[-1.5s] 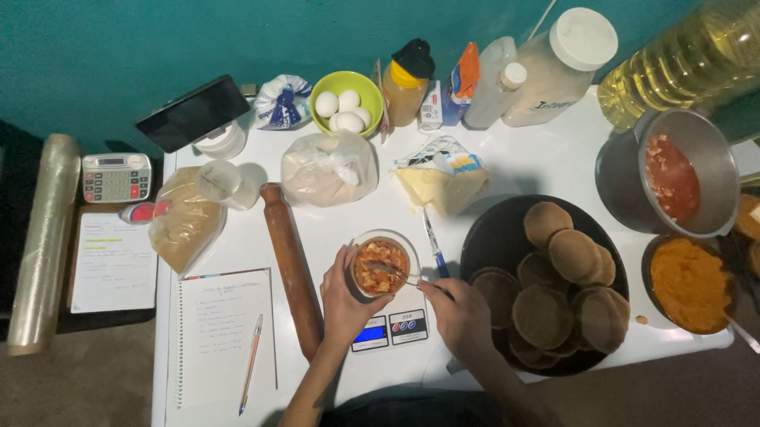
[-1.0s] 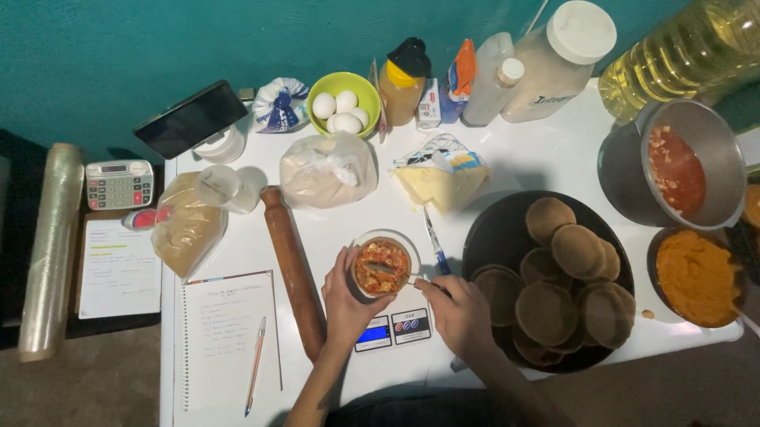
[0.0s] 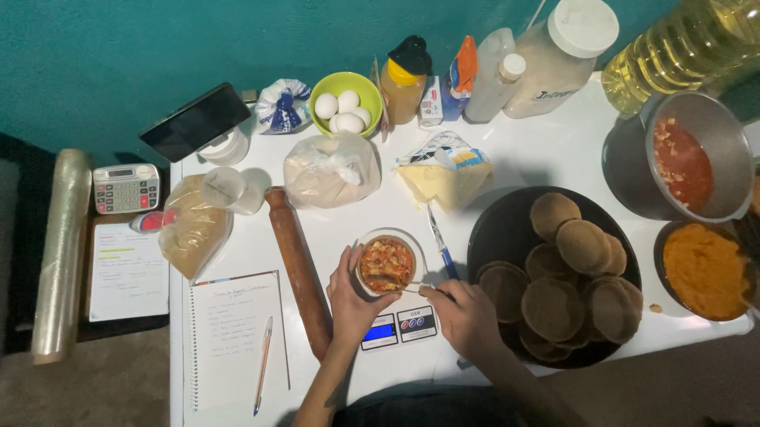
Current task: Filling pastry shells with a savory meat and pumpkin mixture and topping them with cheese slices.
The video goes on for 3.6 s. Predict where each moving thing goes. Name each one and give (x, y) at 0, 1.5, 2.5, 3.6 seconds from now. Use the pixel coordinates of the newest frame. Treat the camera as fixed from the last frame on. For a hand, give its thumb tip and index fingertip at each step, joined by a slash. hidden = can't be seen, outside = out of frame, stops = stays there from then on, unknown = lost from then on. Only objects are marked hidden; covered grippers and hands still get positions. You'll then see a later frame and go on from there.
metal spoon for meat filling: (403, 286) (425, 267) (694, 209) (710, 203)
left hand: (400, 300)/(349, 247) (376, 301)/(337, 261) (376, 338)/(360, 322) (441, 329)/(430, 312)
right hand: (426, 311)/(425, 289) (452, 286)/(448, 271) (684, 204)/(693, 200) (723, 320)/(703, 317)

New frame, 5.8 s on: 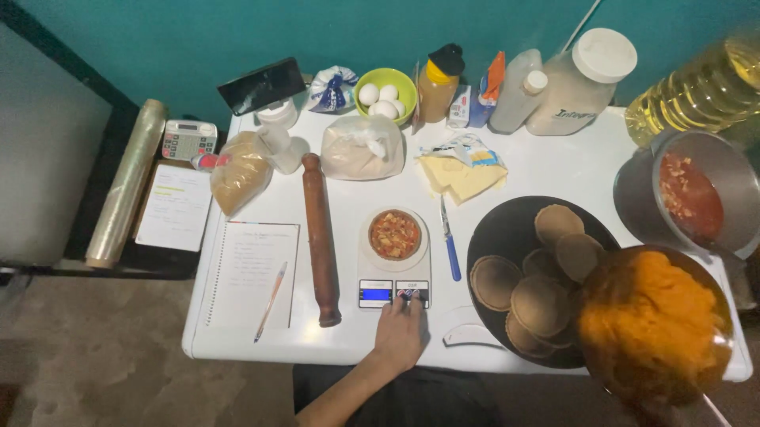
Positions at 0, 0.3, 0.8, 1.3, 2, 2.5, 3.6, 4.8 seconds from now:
amber glass bowl of pumpkin puree: hidden (592, 303) (401, 291) (350, 285) (348, 287) (350, 287) (322, 284) (329, 282)
metal spoon for pumpkin puree: hidden (652, 373) (459, 314) (382, 289) (396, 264) (383, 259) (427, 244) (369, 281)
left hand: (423, 332)/(412, 293) (421, 315)/(423, 296) (328, 280)/(377, 276) (274, 289)/(324, 270) (262, 293)/(316, 271) (263, 292)/(321, 271) (245, 293)/(288, 273) (255, 292)/(298, 274)

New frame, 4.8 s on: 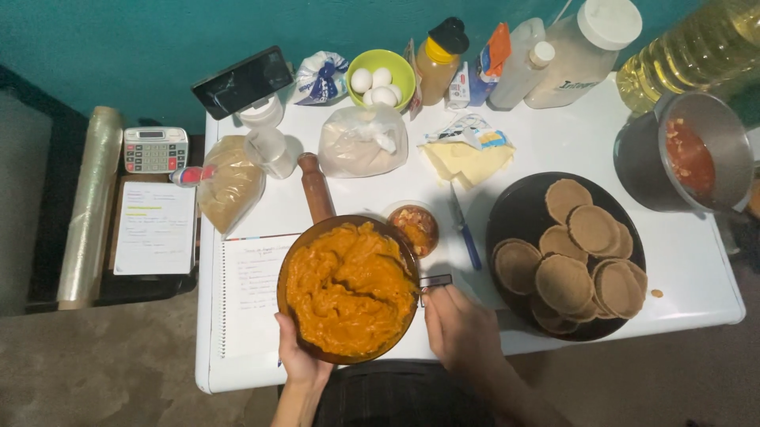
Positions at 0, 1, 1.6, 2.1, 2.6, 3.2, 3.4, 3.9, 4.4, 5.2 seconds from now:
amber glass bowl of pumpkin puree: (348, 288) (293, 298) (296, 304) (313, 292) (332, 277) (319, 289) (305, 294) stops
metal spoon for pumpkin puree: (410, 288) (440, 234) (428, 248) (413, 253) (383, 274) (435, 237) (432, 243) (432, 232) (420, 240) (423, 249)
left hand: (275, 313)/(312, 284) (225, 331)/(248, 298) (225, 335)/(253, 301) (245, 317)/(272, 287) (263, 304)/(293, 272) (249, 314)/(278, 282) (232, 324)/(264, 291) stops
right hand: (428, 301)/(434, 308) (467, 267)/(461, 275) (449, 274)/(449, 283) (443, 273)/(442, 280) (403, 278)/(408, 281) (460, 268)/(458, 278) (453, 268)/(453, 276) (460, 255)/(457, 264) (458, 261)/(455, 271) (437, 283)/(438, 284)

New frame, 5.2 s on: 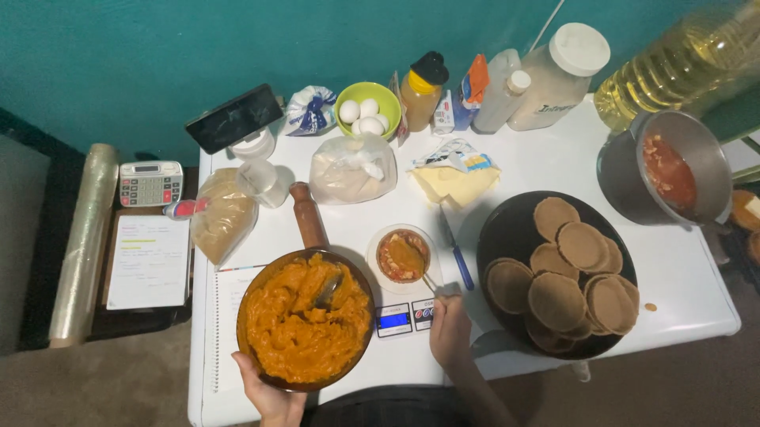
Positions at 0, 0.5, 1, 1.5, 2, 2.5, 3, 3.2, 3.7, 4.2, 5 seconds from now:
amber glass bowl of pumpkin puree: (305, 319) (310, 314) (309, 316) (332, 320) (344, 321) (309, 324) (300, 330) (299, 327) (299, 331) (404, 314) (709, 297)
metal spoon for pumpkin puree: (420, 270) (419, 268) (429, 254) (385, 278) (374, 296) (425, 269) (432, 257) (441, 247) (432, 260) (486, 286) outside
left hand: (233, 353)/(262, 318) (237, 354)/(268, 320) (236, 351)/(267, 315) (257, 350)/(292, 313) (272, 345)/(308, 314) (234, 360)/(267, 323) (221, 366)/(255, 327) (218, 366)/(251, 328) (219, 371)/(250, 328) (315, 327)/(349, 301) (642, 279)/(644, 289)
right hand: (436, 304)/(437, 305) (438, 303)/(440, 307) (453, 283)/(450, 292) (412, 294)/(411, 286) (405, 305)/(402, 308) (448, 299)/(452, 300) (456, 279)/(451, 289) (470, 276)/(463, 283) (470, 287)/(465, 294) (525, 316)/(517, 328) outside

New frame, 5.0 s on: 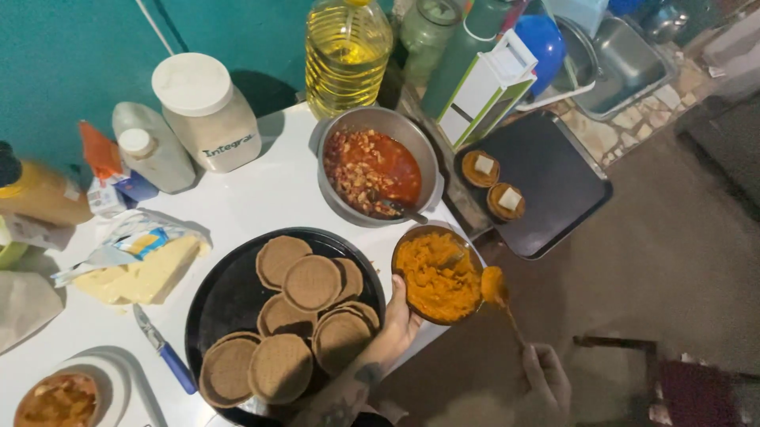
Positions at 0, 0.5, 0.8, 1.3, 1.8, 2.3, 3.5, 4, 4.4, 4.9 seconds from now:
amber glass bowl of pumpkin puree: (438, 275) (428, 259) (424, 254) (426, 255) (426, 251) (428, 249) (422, 252) stops
metal spoon for pumpkin puree: (505, 305) (488, 282) (462, 282) (457, 283) (473, 273) (466, 278) (176, 384) outside (84, 405) (78, 412)
filled pastry shell: (57, 404) (57, 404) (57, 404) (57, 404) (57, 404) (57, 404) (57, 404) (54, 421) (56, 418) (47, 417)
left hand: (392, 276)/(413, 276) (393, 264)/(389, 263) (382, 255)/(381, 260) (378, 261)/(383, 264) (378, 264)/(379, 242) (383, 261)/(379, 242) outside outside/(10, 396) outside/(13, 389) outside/(5, 389)
right hand: (530, 347)/(521, 353) (495, 312)/(490, 315) (462, 304)/(457, 309) (457, 307)/(455, 307) (471, 301)/(464, 307) (462, 305)/(459, 311) (207, 393)/(206, 387) outside/(85, 424) (98, 415)/(114, 405) (101, 407)/(120, 397)

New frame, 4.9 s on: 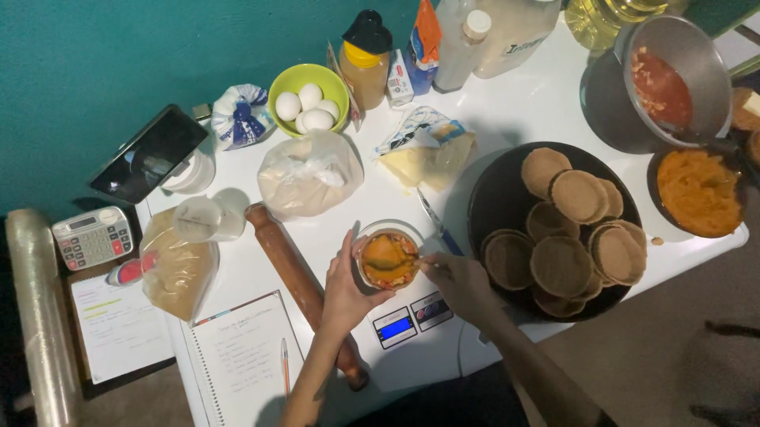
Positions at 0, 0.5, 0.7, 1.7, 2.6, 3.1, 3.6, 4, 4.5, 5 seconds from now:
metal spoon for pumpkin puree: (401, 262) (410, 250) (401, 262) (402, 248) (408, 289) (411, 267) (414, 259) (410, 250) (416, 262) (423, 246)
left hand: (395, 299)/(351, 229) (381, 299)/(360, 218) (380, 294)/(362, 215) (398, 292)/(346, 237) (400, 292)/(342, 245) (402, 294)/(343, 247) (399, 297)/(352, 237) (398, 296)/(351, 234) (398, 293)/(351, 234) (410, 287)/(348, 248)
right hand: (430, 261)/(429, 259) (434, 255)/(431, 252) (429, 260)/(427, 259) (425, 263)/(421, 257) (441, 296)/(436, 288) (434, 277)/(431, 273) (438, 265)/(433, 261) (427, 259)/(426, 258) (446, 257)/(434, 254) (450, 255)/(443, 249)

